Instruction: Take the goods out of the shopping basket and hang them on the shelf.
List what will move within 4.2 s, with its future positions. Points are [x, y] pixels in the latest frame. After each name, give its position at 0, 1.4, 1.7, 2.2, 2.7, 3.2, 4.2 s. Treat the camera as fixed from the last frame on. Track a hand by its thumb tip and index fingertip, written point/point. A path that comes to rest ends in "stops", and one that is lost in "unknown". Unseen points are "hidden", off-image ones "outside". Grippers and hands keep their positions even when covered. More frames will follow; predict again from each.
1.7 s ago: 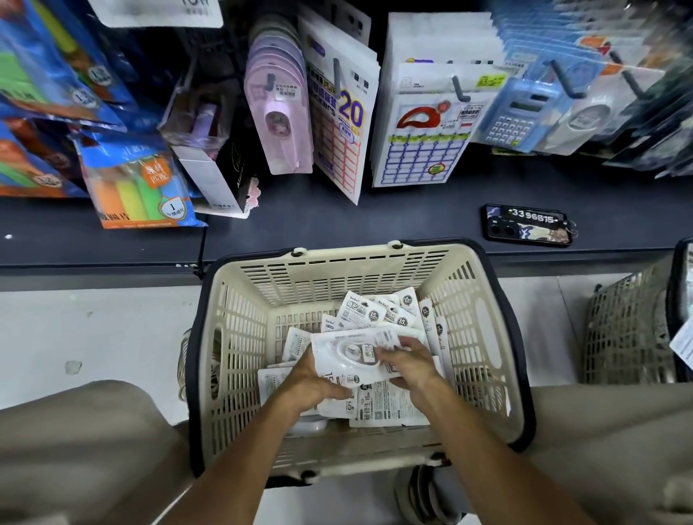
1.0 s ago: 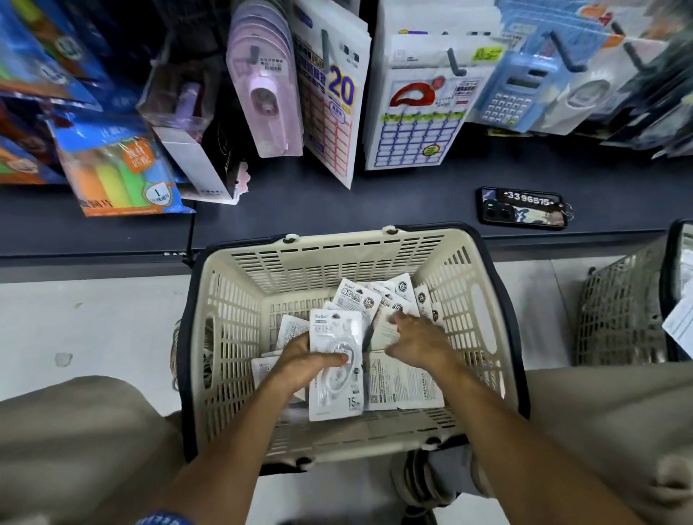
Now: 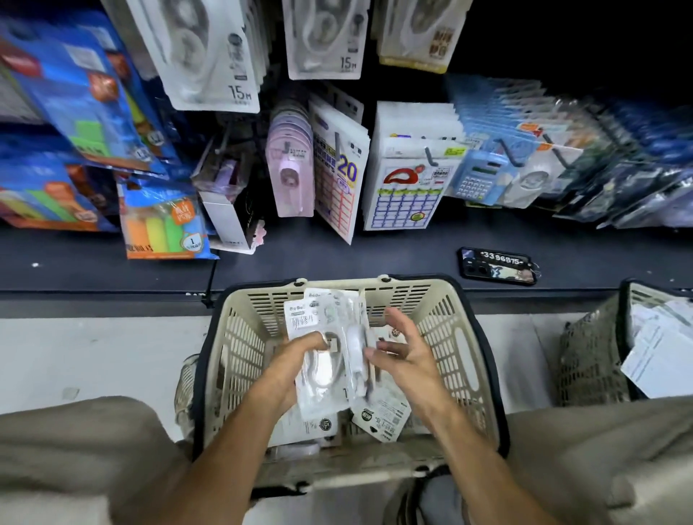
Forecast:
white correction tape pack: [317, 357] [273, 280] hidden hidden hidden [172, 35] [161, 49]
white correction tape pack: hidden [404, 294] [367, 248] outside outside hidden hidden
white correction tape pack: [353, 341] [314, 299] [325, 244] [299, 46] [173, 18] outside [272, 30]
left hand: [332, 348]/[330, 334] [328, 287]/[301, 268] [360, 235]/[333, 207] outside outside [207, 11]/outside outside
right hand: [362, 351]/[378, 307] [403, 290]/[407, 275] [356, 256]/[376, 206] [405, 34]/outside [316, 22]/outside outside outside

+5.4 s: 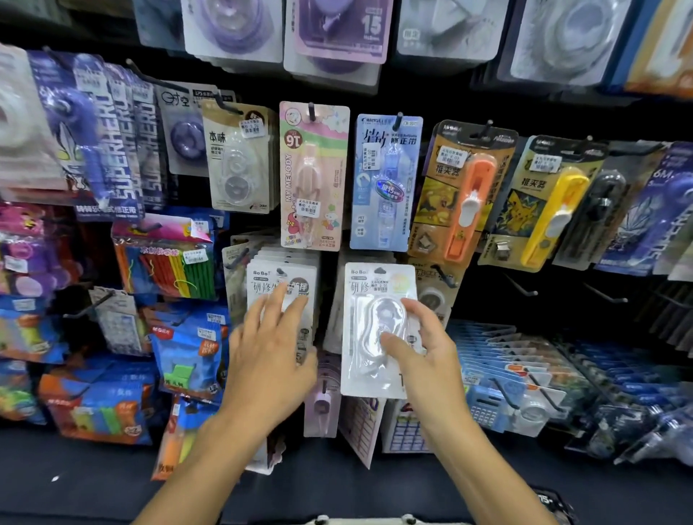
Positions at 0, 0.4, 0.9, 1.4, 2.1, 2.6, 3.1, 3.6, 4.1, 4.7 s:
white correction tape pack: [378, 329] [362, 321] [353, 312] [350, 318] hidden hidden hidden [365, 307] stops
yellow correction tape pack: hidden hidden hidden hidden hidden hidden outside [418, 497] outside [418, 448]
yellow correction tape pack: hidden hidden hidden hidden hidden hidden outside [390, 463] outside [371, 432]
yellow correction tape pack: hidden hidden hidden hidden outside outside outside [375, 519] outside [344, 457]
left hand: [314, 341]/[303, 289] [298, 351]/[294, 294] [298, 358]/[293, 291] [304, 363]/[296, 298] outside outside outside [371, 489]/[333, 469] [381, 472]/[391, 469] [392, 482]/[370, 435]
right hand: [381, 331]/[396, 300] [365, 329]/[386, 293] [366, 337]/[354, 289] [370, 350]/[379, 296] outside outside outside [410, 519]/[376, 501] [419, 499]/[384, 494] [421, 483]/[420, 431]

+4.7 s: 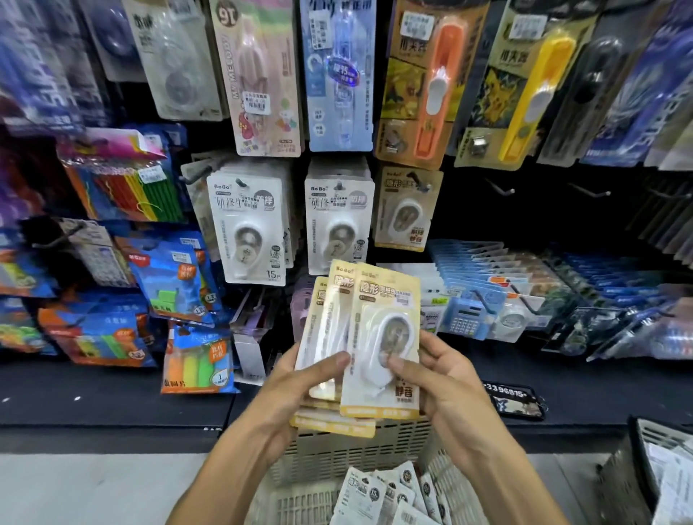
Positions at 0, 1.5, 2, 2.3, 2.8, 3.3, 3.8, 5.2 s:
yellow correction tape pack: [382, 341] [430, 242] [420, 215] hidden hidden hidden hidden hidden
yellow correction tape pack: [338, 330] [339, 230] [344, 230] [383, 239] [431, 242] hidden hidden hidden
yellow correction tape pack: [312, 352] [335, 308] [338, 308] [363, 313] [329, 237] [412, 231] [438, 241] hidden
left hand: [352, 366]/[342, 337] [360, 259]/[351, 232] [365, 264]/[351, 232] [385, 295]/[375, 249] [341, 249]/[336, 215] [373, 237]/[368, 209] [356, 254]/[351, 188] outside/[346, 507]
right hand: [383, 368]/[387, 329] [447, 242]/[452, 253] [428, 241]/[441, 227] [402, 240]/[405, 240] [459, 239]/[447, 216] [429, 250]/[438, 226] [458, 266]/[451, 253] [412, 507]/[419, 475]

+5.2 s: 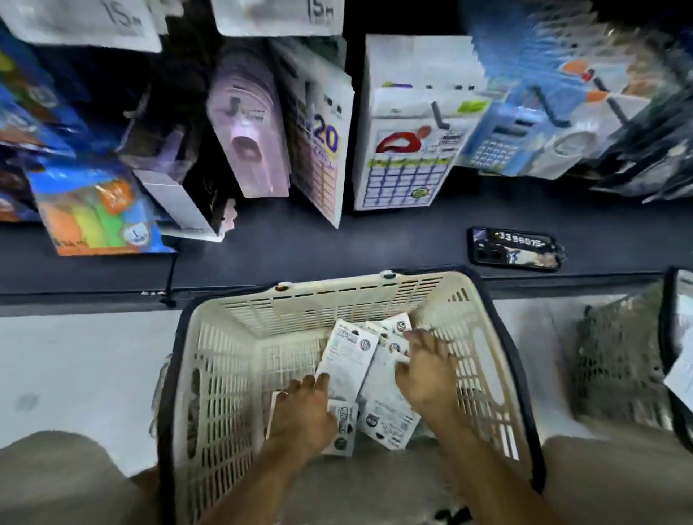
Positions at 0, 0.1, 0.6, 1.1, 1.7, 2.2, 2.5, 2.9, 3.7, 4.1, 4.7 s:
yellow correction tape pack: hidden hidden hidden [384, 366] [421, 325] [422, 303] [423, 271] [477, 109] outside outside hidden
yellow correction tape pack: hidden hidden hidden hidden [402, 305] [393, 306] [350, 286] [355, 242] hidden hidden outside
yellow correction tape pack: hidden hidden hidden hidden [385, 320] [366, 367] hidden hidden hidden hidden hidden
yellow correction tape pack: [346, 359] [349, 356] [355, 357] [340, 375] [359, 334] [342, 307] [301, 296] [320, 330] hidden [129, 53] [136, 50]
left hand: [332, 406]/[325, 363] [343, 383]/[321, 342] [353, 385]/[342, 350] [356, 369]/[343, 351] [361, 277]/[369, 289] [323, 234]/[332, 252] [347, 141]/[386, 181] [387, 211]/[325, 88] unknown
right hand: [396, 361]/[406, 331] [388, 347]/[407, 323] [366, 380]/[373, 361] [388, 352]/[373, 352] [416, 311]/[356, 309] [440, 251]/[339, 266] [423, 262]/[427, 198] [538, 105]/[530, 45] unknown

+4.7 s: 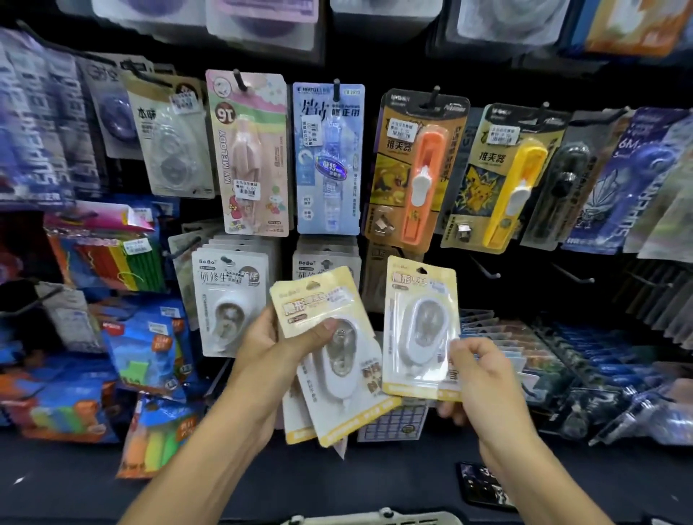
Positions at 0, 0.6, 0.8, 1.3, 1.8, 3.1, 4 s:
yellow correction tape pack: [422, 328] [394, 279] hidden hidden hidden hidden hidden
yellow correction tape pack: [334, 355] [337, 349] [385, 333] [437, 326] [403, 280] [403, 280] hidden
yellow correction tape pack: [298, 417] [291, 414] [319, 366] [300, 336] [310, 339] [434, 330] [397, 284]
left hand: [338, 330]/[318, 302] [340, 323]/[317, 300] [350, 334]/[334, 310] [310, 318]/[299, 294] [330, 324]/[321, 302] [343, 353]/[345, 296] outside
right hand: [453, 338]/[441, 351] [389, 359]/[396, 335] [389, 344]/[383, 350] [461, 317]/[456, 328] [414, 340]/[435, 316] [467, 338]/[459, 322] outside

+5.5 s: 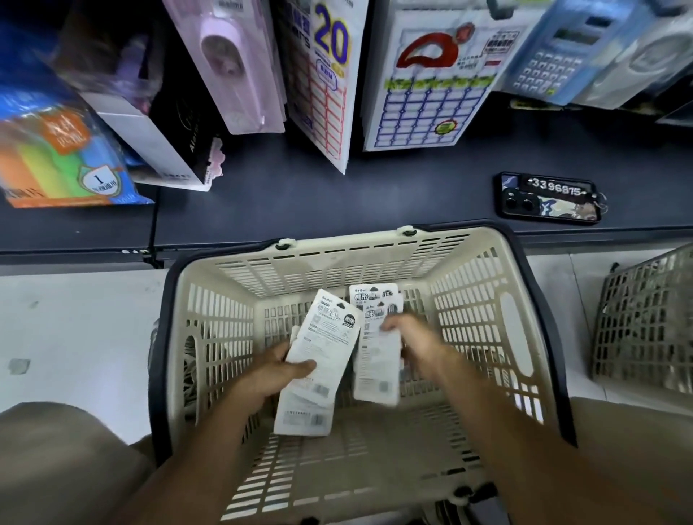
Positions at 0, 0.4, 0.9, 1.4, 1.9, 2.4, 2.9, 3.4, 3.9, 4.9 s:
yellow correction tape pack: [372, 294] [372, 294] [372, 294] [357, 330] [375, 394] hidden hidden hidden hidden hidden
yellow correction tape pack: [379, 352] [386, 343] [335, 375] [320, 376] [320, 281] hidden hidden hidden hidden hidden
white correction tape pack: [324, 344] [322, 347] [319, 332] [305, 325] [328, 232] hidden hidden hidden hidden hidden
correction tape pack with white back: [305, 411] [314, 414] [305, 412] [295, 408] [281, 388] [243, 335] hidden hidden hidden hidden
left hand: [315, 369]/[314, 353] [313, 377]/[318, 358] [343, 375]/[333, 360] [317, 354]/[310, 345] [359, 291]/[351, 276] unknown
right hand: [375, 331]/[374, 328] [378, 329]/[380, 327] [340, 369]/[329, 331] [370, 358]/[365, 346] [374, 329]/[363, 293] unknown

